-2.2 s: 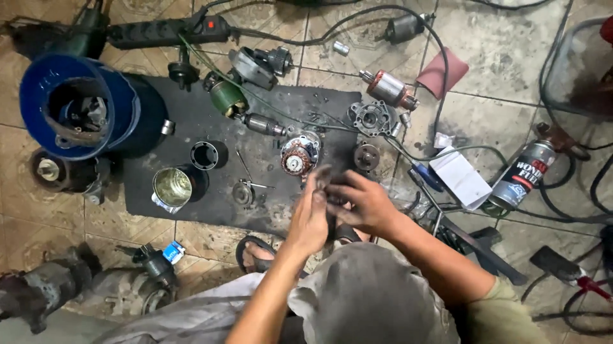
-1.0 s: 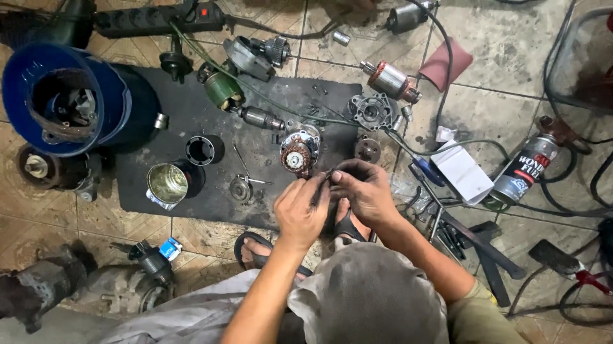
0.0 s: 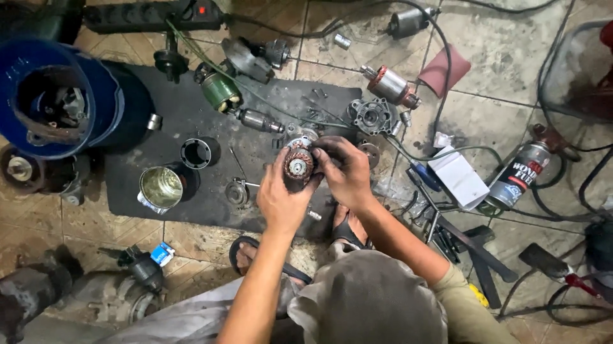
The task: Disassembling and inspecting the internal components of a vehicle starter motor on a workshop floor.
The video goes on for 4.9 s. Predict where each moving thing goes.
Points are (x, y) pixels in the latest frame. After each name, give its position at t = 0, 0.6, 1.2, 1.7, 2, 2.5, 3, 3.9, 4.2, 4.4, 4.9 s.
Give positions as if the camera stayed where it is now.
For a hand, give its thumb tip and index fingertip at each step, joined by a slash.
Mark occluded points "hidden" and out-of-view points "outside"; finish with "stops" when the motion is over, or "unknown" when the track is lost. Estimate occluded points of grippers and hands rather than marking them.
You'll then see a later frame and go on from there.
left hand: (321, 179)/(284, 150) (319, 175)/(288, 149) (317, 171)/(286, 145) (320, 167)/(280, 140) (311, 179)/(278, 155) (298, 178)/(278, 146) (302, 181)/(270, 135) (305, 176)/(286, 145) stops
right hand: (317, 148)/(314, 142) (319, 150)/(317, 145) (318, 146)/(315, 144) (314, 146)/(313, 142) (313, 145)/(317, 138) (401, 219)/(405, 214) (401, 213)/(403, 210) (327, 161)/(325, 153) (325, 164)/(322, 155) (321, 165)/(319, 156) (320, 164)/(318, 153)

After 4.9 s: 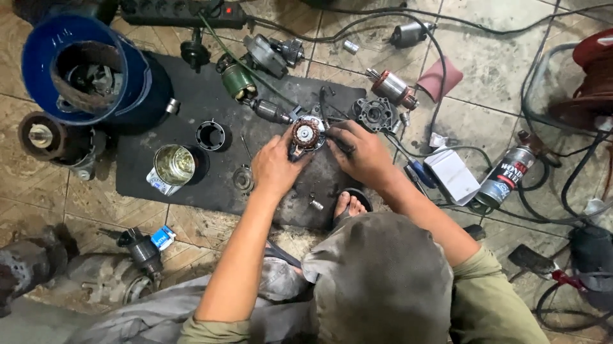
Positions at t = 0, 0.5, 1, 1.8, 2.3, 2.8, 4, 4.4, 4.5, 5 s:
starter motor assembly with copper armature: (306, 134) (307, 136) (309, 133) (312, 139) (312, 139) (312, 139) (307, 141) (306, 145) (306, 146) (326, 162)
slim dark metal hand tool: (325, 114) (352, 125) hidden hidden hidden hidden hidden hidden hidden hidden
left hand: (312, 155)/(294, 127) (314, 161)/(286, 126) (286, 146)/(305, 115) (328, 180)/(312, 169) (343, 196)/(318, 166) (318, 181)/(288, 164) (319, 158)/(298, 126) (315, 163)/(298, 132) (315, 165)/(298, 134) (334, 180)/(324, 158)
right hand: (328, 140)/(327, 131) (356, 140)/(362, 132) (414, 232)/(412, 221) (331, 208)/(328, 198) (332, 202)/(331, 197) (350, 144)/(351, 140) (327, 129)/(328, 125) (325, 126)/(326, 124) (326, 128)/(326, 126) (347, 158)/(347, 154)

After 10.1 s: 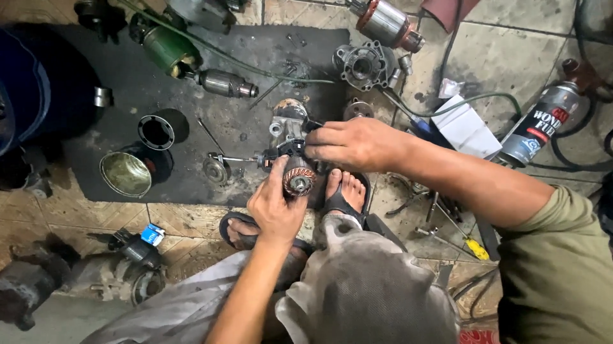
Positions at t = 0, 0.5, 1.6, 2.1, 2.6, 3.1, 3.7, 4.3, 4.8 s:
starter motor assembly with copper armature: (294, 155) (288, 152) (274, 134) (273, 132) (268, 135) (269, 135) stops
slim dark metal hand tool: hidden hidden hidden hidden (278, 109) (265, 122) (260, 120) (377, 197) hidden
left hand: (305, 177)/(284, 158) (301, 172)/(275, 152) (290, 146)/(255, 124) (289, 147)/(252, 119) (289, 147)/(253, 121) (289, 151)/(258, 135) (290, 149)/(263, 140) (290, 176)/(256, 167) (311, 164)/(295, 170)
right hand: (325, 159)/(306, 154) (318, 152)/(300, 149) (375, 160)/(382, 154) (397, 175)/(407, 169) (299, 110)/(294, 106) (299, 124)/(294, 115) (288, 131)/(295, 121) (384, 197)/(393, 172) (318, 194)/(318, 184)

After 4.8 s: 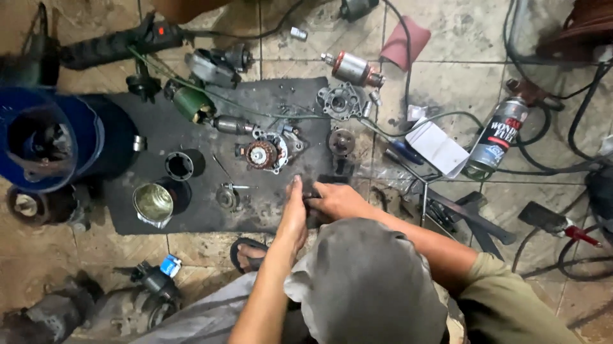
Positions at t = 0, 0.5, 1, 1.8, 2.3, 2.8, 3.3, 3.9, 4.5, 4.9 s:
starter motor assembly with copper armature: (265, 152) (267, 153) (276, 151) (276, 146) (282, 156) (288, 173) (292, 174) stops
left hand: (298, 175)/(289, 187) (297, 162)/(249, 162) (287, 179)/(272, 132) (290, 164)/(266, 136) (298, 176)/(275, 153) (301, 197)/(280, 175) (307, 195)/(291, 180) stops
right hand: (314, 211)/(313, 203) (284, 124)/(286, 119) (322, 144)/(319, 145) (307, 131)/(303, 132) (307, 136)/(303, 137) (306, 169)/(305, 165) (306, 173)/(305, 168) (312, 176)/(308, 172) stops

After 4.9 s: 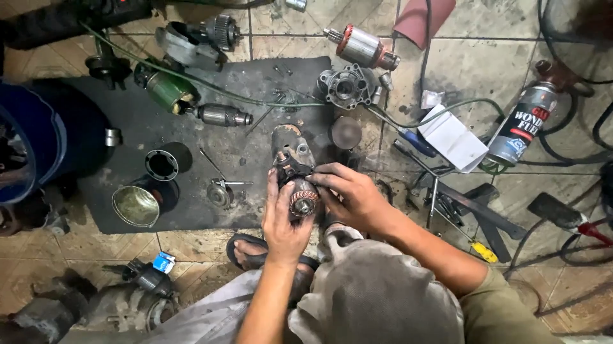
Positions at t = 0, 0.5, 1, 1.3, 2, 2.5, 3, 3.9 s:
left hand: (313, 197)/(294, 182) (314, 201)/(296, 185) (317, 203)/(300, 187) (319, 209)/(301, 187) (318, 204)/(301, 188) (316, 205)/(301, 187) (316, 203)/(299, 188) (322, 217)/(302, 189)
right hand: (317, 185)/(310, 180) (331, 177)/(327, 173) (325, 176)/(319, 170) (323, 179)/(317, 173) (322, 179)/(318, 176) (321, 180)/(317, 179) stops

